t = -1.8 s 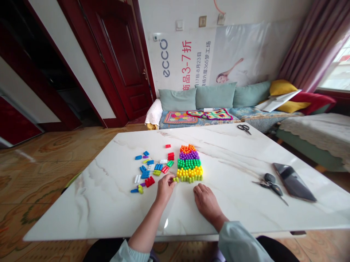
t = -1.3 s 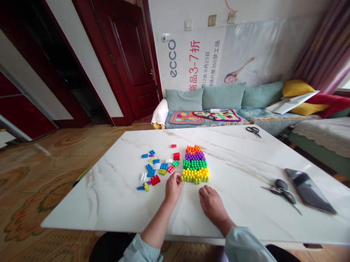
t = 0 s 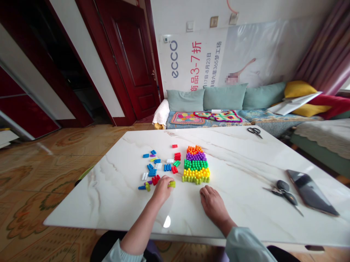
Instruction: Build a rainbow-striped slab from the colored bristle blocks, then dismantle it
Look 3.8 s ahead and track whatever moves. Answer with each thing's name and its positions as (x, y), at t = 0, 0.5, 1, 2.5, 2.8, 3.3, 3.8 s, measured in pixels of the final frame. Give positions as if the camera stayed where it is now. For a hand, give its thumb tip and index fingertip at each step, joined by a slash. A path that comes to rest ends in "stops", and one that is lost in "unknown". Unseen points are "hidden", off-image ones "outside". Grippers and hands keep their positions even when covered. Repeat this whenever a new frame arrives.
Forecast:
lime green block: (172, 185) (173, 181) (179, 177) stops
lime green block: (148, 187) (148, 187) (148, 187) (180, 192) (190, 183) stops
left hand: (169, 187)/(175, 181) (173, 183)/(176, 179) (177, 180)/(182, 175) (177, 193)/(181, 189) (185, 187)/(186, 183) (191, 195)/(194, 189) (192, 200)/(197, 196)

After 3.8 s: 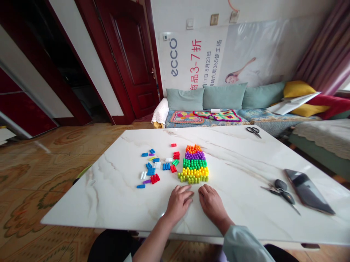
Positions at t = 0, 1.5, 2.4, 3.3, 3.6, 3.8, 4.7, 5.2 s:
blue three-peg block: (166, 167) (168, 167) (175, 176) (183, 183) stops
blue three-peg block: (150, 172) (150, 172) (150, 172) (150, 172) (150, 172) (150, 172) (149, 173) (156, 177)
left hand: (190, 199)/(195, 194) (167, 171)/(169, 164) (174, 175)/(173, 173) (180, 186)/(180, 181) (180, 185)/(179, 180) (180, 184)/(179, 179) (153, 172)/(153, 166) (160, 175)/(161, 173)

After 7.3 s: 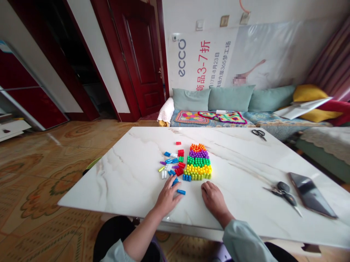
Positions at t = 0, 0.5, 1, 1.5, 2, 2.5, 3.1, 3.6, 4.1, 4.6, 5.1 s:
blue three-peg block: (175, 183) (178, 189) (177, 193) (180, 195) (182, 192) (184, 194) (198, 185) (197, 179) stops
single blue peg: (181, 192) (186, 183) (185, 187) (165, 185) (165, 185) (165, 185) (165, 185) (165, 185) (165, 185) (165, 185) (175, 178)
left hand: (181, 196)/(183, 184) (177, 196)/(179, 188) (178, 198)/(177, 193) (180, 203)/(180, 196) (179, 198)/(184, 193) (181, 197)/(185, 192) (181, 196)/(183, 188) (181, 196)/(183, 189) (180, 196)/(183, 189) (170, 182)/(177, 171) (175, 175)/(177, 168)
right hand: (204, 189)/(203, 191) (199, 193)/(195, 191) (193, 192)/(190, 193) (194, 194)/(187, 192) (186, 199)/(182, 188) (187, 196)/(183, 194) (204, 184)/(200, 180) (198, 192)/(196, 188) (197, 196)/(193, 191) stops

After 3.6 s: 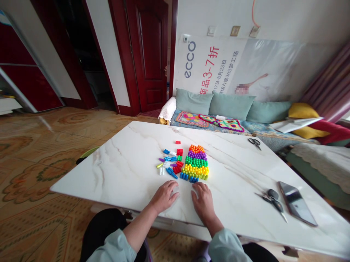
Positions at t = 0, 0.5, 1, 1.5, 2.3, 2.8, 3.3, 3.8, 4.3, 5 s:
blue two-peg block: (170, 171) (170, 171) (171, 170) (173, 169) (191, 192) (201, 182) stops
left hand: (177, 193)/(180, 187) (176, 193)/(180, 187) (167, 179)/(175, 169) (172, 173)/(175, 166) (185, 192)/(188, 192) (184, 189)/(186, 191) (184, 189)/(186, 191) (180, 184)/(184, 184) (173, 161)/(170, 149) (174, 160)/(173, 155)
right hand: (194, 191)/(192, 187) (193, 195)/(189, 189) (193, 195)/(189, 190) (192, 195)/(189, 189) (195, 195)/(191, 193) (205, 186)/(203, 183) (204, 187)/(201, 187) (196, 193)/(194, 194) stops

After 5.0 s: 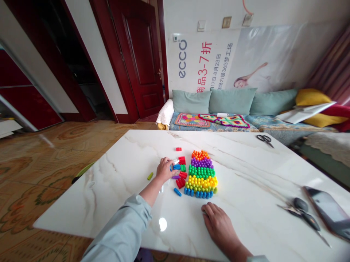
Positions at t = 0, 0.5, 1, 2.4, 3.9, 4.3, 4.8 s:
single blue peg: (177, 192) (177, 192) (177, 192) (177, 192) hidden (217, 199) (220, 196)
blue two-peg block: (177, 167) (178, 166) (179, 167) (188, 211) (179, 212) (189, 214) (189, 214)
left hand: (176, 171)/(174, 166) (177, 169)/(179, 164) (180, 169)/(180, 163) (192, 218)/(190, 206) (181, 210)/(184, 201) stops
right hand: (205, 214)/(203, 215) (205, 214)/(203, 215) (206, 214)/(203, 215) (206, 214)/(204, 215) (169, 183)/(171, 179) (212, 197)/(210, 194) (220, 199)/(218, 192)

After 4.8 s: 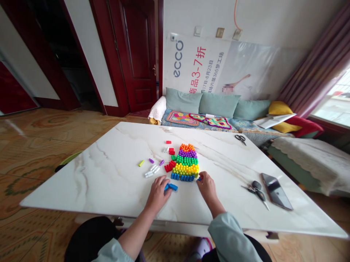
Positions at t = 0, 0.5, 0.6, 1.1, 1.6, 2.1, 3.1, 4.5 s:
left hand: (169, 189)/(172, 182) (169, 189)/(171, 182) (169, 189)/(171, 182) (171, 189)/(171, 177) (174, 179)/(172, 170) (180, 179)/(177, 167) (168, 194)/(168, 181) (168, 190)/(169, 184)
right hand: (200, 181)/(199, 176) (199, 184)/(196, 182) (199, 184)/(195, 181) (190, 183)/(198, 174) (187, 182)/(197, 172) (187, 180)/(197, 172) (187, 184)/(188, 180) (178, 186)/(176, 181)

